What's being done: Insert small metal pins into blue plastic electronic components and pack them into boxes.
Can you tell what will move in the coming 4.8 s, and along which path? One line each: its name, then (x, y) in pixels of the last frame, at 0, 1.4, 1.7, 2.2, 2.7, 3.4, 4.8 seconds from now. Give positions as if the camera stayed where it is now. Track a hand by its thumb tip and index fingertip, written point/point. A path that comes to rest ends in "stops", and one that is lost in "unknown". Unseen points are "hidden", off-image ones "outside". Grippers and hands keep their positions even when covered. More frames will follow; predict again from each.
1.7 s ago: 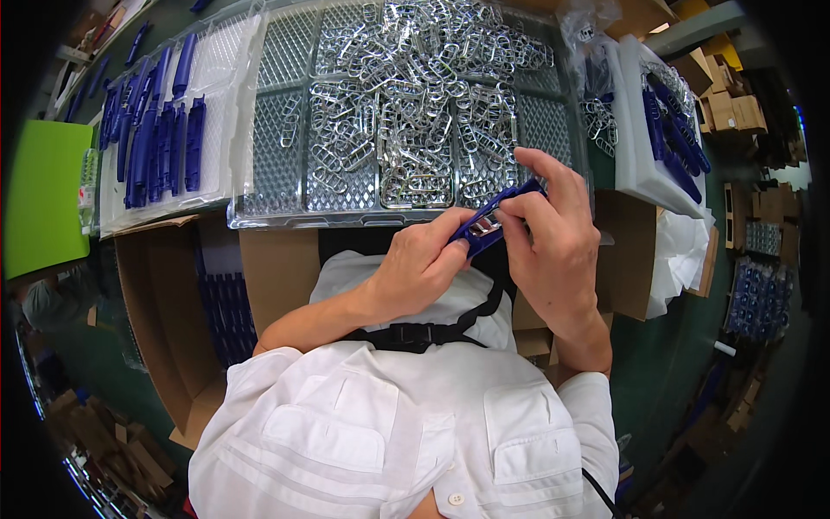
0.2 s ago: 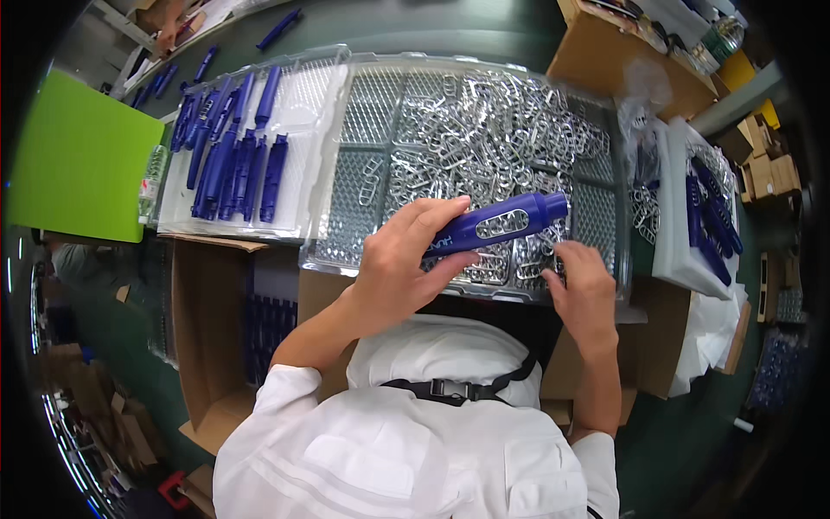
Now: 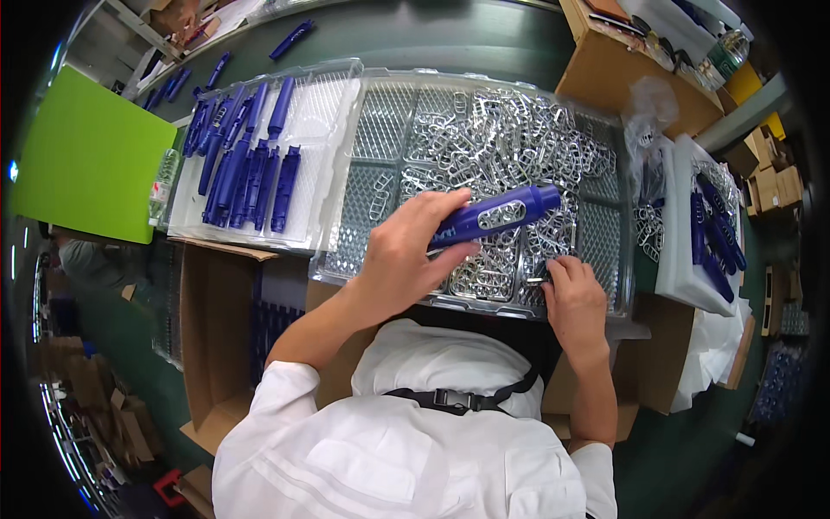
blue plastic housing: (490, 217) hidden hidden hidden hidden hidden (266, 63)
blue plastic housing: hidden hidden hidden (239, 310) (501, 323) (514, 318) (505, 298)
silver oval insert: (536, 279) (492, 258) (506, 267) (529, 286) (512, 334) (504, 327) (510, 298)
left hand: (469, 245)/(469, 190) (266, 286)/(258, 288) (255, 290)/(244, 286) (239, 328)/(252, 296) (471, 318)/(503, 306) (490, 329)/(511, 307) (480, 323)/(491, 271)
right hand: (551, 287)/(553, 263) (559, 264)/(562, 255) (569, 267)/(572, 259) (577, 272)/(577, 261) (547, 315)/(550, 305) (537, 307)/(541, 308) (558, 299)/(579, 257)

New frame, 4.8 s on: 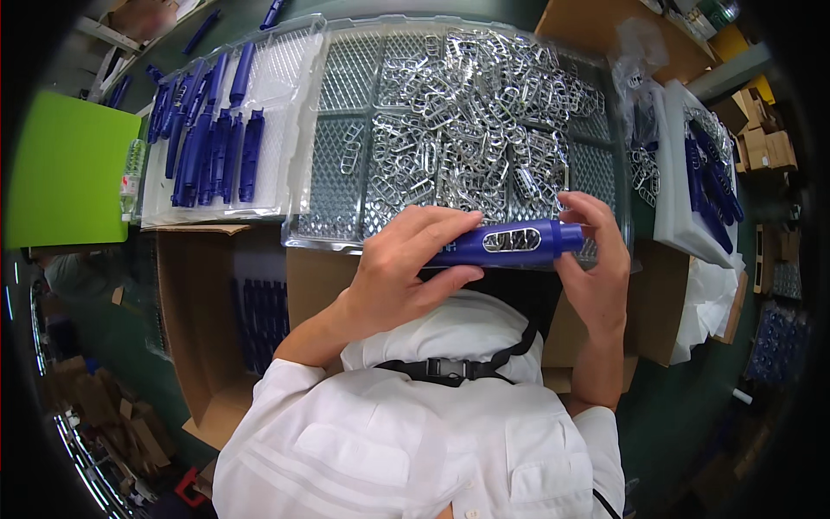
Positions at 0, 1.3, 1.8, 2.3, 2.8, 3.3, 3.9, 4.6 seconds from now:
blue plastic housing: (503, 243) hidden hidden hidden outside stops
blue plastic housing: hidden hidden hidden (207, 314) (406, 253) (464, 243) (518, 254) (513, 253)
silver oval insert: (511, 240) hidden hidden hidden outside hidden hidden hidden
silver oval insert: hidden (549, 192) (565, 204) (566, 201) (523, 225) (572, 208) (525, 265) (507, 262)
left hand: (474, 276)/(482, 215) (202, 281)/(212, 282) (295, 305)/(286, 298) (197, 312)/(198, 299) (380, 231)/(425, 232) (438, 227)/(481, 227) (486, 288)/(517, 255) (487, 287)/(511, 257)
right hand: (557, 244)/(579, 196) (571, 195)/(567, 180) (588, 198)/(587, 188) (586, 193)/(583, 184) (537, 224)/(535, 213) (577, 211)/(577, 189) (549, 256)/(559, 245) (534, 249)/(541, 247)

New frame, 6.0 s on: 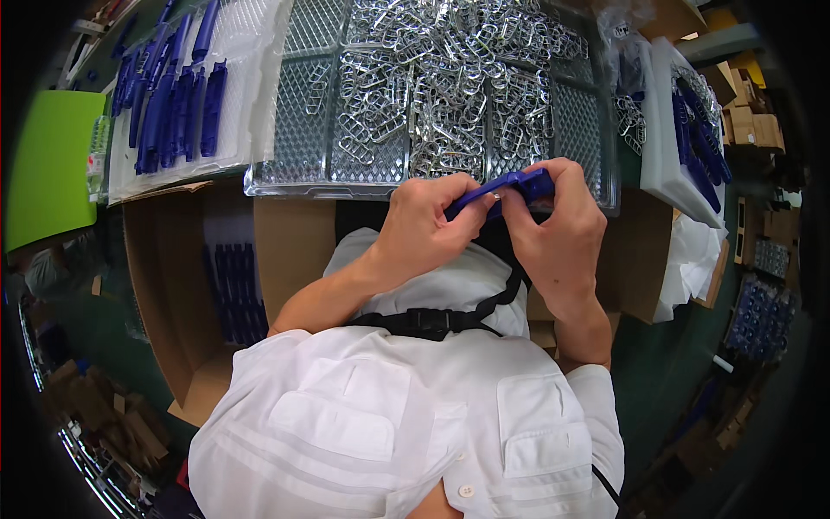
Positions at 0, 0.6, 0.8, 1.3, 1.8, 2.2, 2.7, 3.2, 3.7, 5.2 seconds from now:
blue plastic housing: (499, 193) (475, 138) (465, 106) outside stops
blue plastic housing: hidden hidden hidden hidden hidden hidden (214, 278) (191, 220) (314, 180) (489, 156)
silver oval insert: (494, 197) (491, 133) (480, 94) outside hidden hidden hidden hidden hidden hidden
silver oval insert: hidden hidden hidden (528, 137) (551, 143) (539, 137) (609, 142) hidden hidden hidden
left hand: (490, 203)/(480, 209) (441, 171)/(438, 109) (429, 144)/(425, 77) unknown
right hand: (507, 190)/(532, 172) (538, 165)/(544, 135) (531, 162)/(535, 139) (532, 147)/(535, 143) (557, 143)/(560, 130) (548, 134)/(541, 124) (615, 140)/(613, 135) (725, 126)/(723, 128) (632, 106)/(631, 98) (544, 191)/(542, 169)

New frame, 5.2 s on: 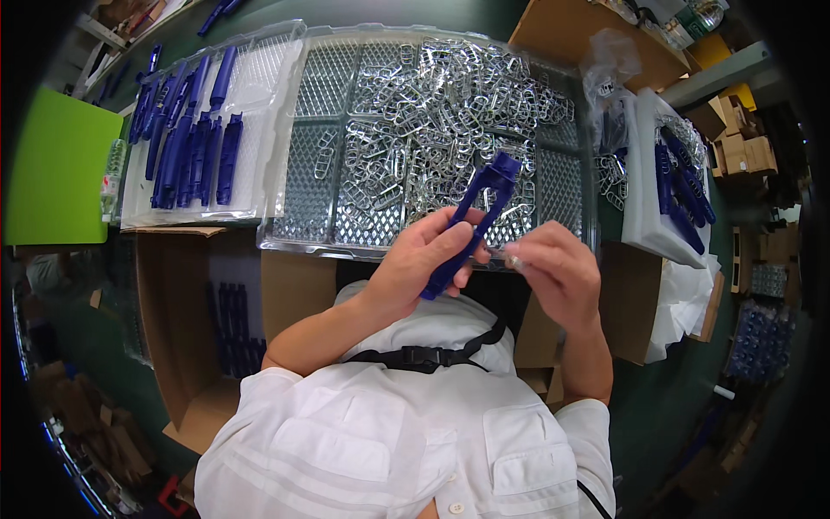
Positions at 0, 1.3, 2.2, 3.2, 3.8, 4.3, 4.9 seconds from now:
blue plastic housing: (471, 226) (501, 252) (500, 256) (473, 209) outside stops
silver oval insert: (506, 257) (503, 259) (498, 252) (484, 208) outside hidden hidden
left hand: (464, 227)/(478, 215) (481, 280)/(499, 248) (491, 267)/(490, 279) (447, 241)/(445, 184) outside (197, 304)/(203, 299) (249, 314)/(233, 311)
right hand: (518, 256)/(514, 239) (524, 249)/(532, 246) (505, 254)/(530, 228) (521, 236)/(528, 210) (515, 221)/(509, 202) (530, 205)/(525, 195) (523, 195)/(522, 186)

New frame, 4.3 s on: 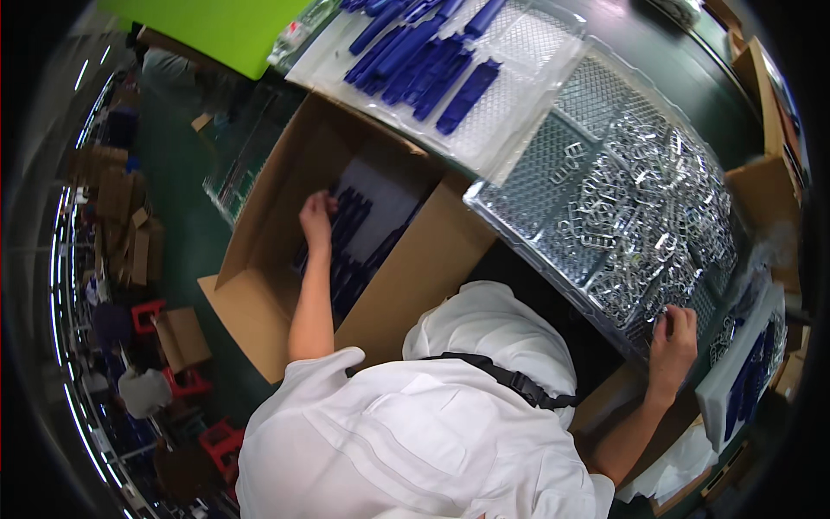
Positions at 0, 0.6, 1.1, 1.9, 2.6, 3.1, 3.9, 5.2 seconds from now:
blue plastic housing: hidden hidden (359, 197) (645, 354) (647, 353) (643, 356) (645, 348) (677, 35)
silver oval insert: hidden hidden (658, 298) (679, 380) (655, 361) (652, 356) (647, 351) (688, 24)
left hand: (320, 193)/(329, 191) (353, 228)/(339, 215) (353, 205)/(364, 188) (628, 339)/(639, 340) (609, 353)/(622, 350) (622, 354)/(612, 354) (623, 349)/(630, 349) outside
right hand: (668, 319)/(671, 308) (672, 309)/(675, 300) (653, 306)/(660, 299) (664, 380)/(678, 371) (646, 352)/(659, 354) (639, 352)/(663, 353) (647, 340)/(662, 324) (650, 317)/(662, 305)

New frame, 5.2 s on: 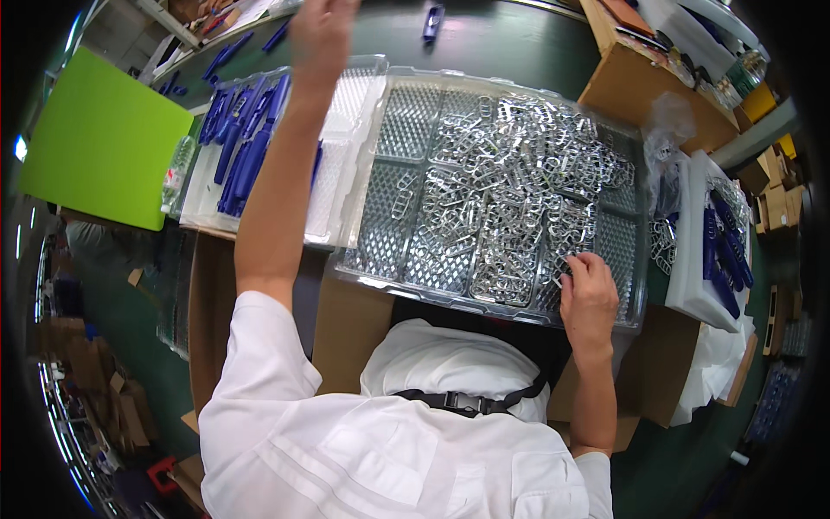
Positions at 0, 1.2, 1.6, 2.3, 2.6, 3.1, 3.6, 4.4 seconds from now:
blue plastic housing: hidden (274, 308) (264, 314) (485, 260) (525, 262) (573, 274) (576, 286) (572, 296)
silver oval insert: hidden hidden (583, 257) (586, 260) (606, 260) (635, 273) (576, 290) (568, 298)
left hand: outside (285, 318)/(271, 311) (261, 315)/(265, 308) (463, 259)/(495, 254) (514, 254)/(538, 254) (553, 280)/(580, 264) (538, 317)/(568, 281) (555, 314)/(562, 299)
right hand: (567, 277)/(572, 259) (575, 263)/(583, 243) (594, 259)/(588, 246) (594, 258)/(593, 251) (619, 260)/(622, 247) (651, 273)/(666, 263) (598, 279)/(605, 275) (591, 283)/(617, 256)

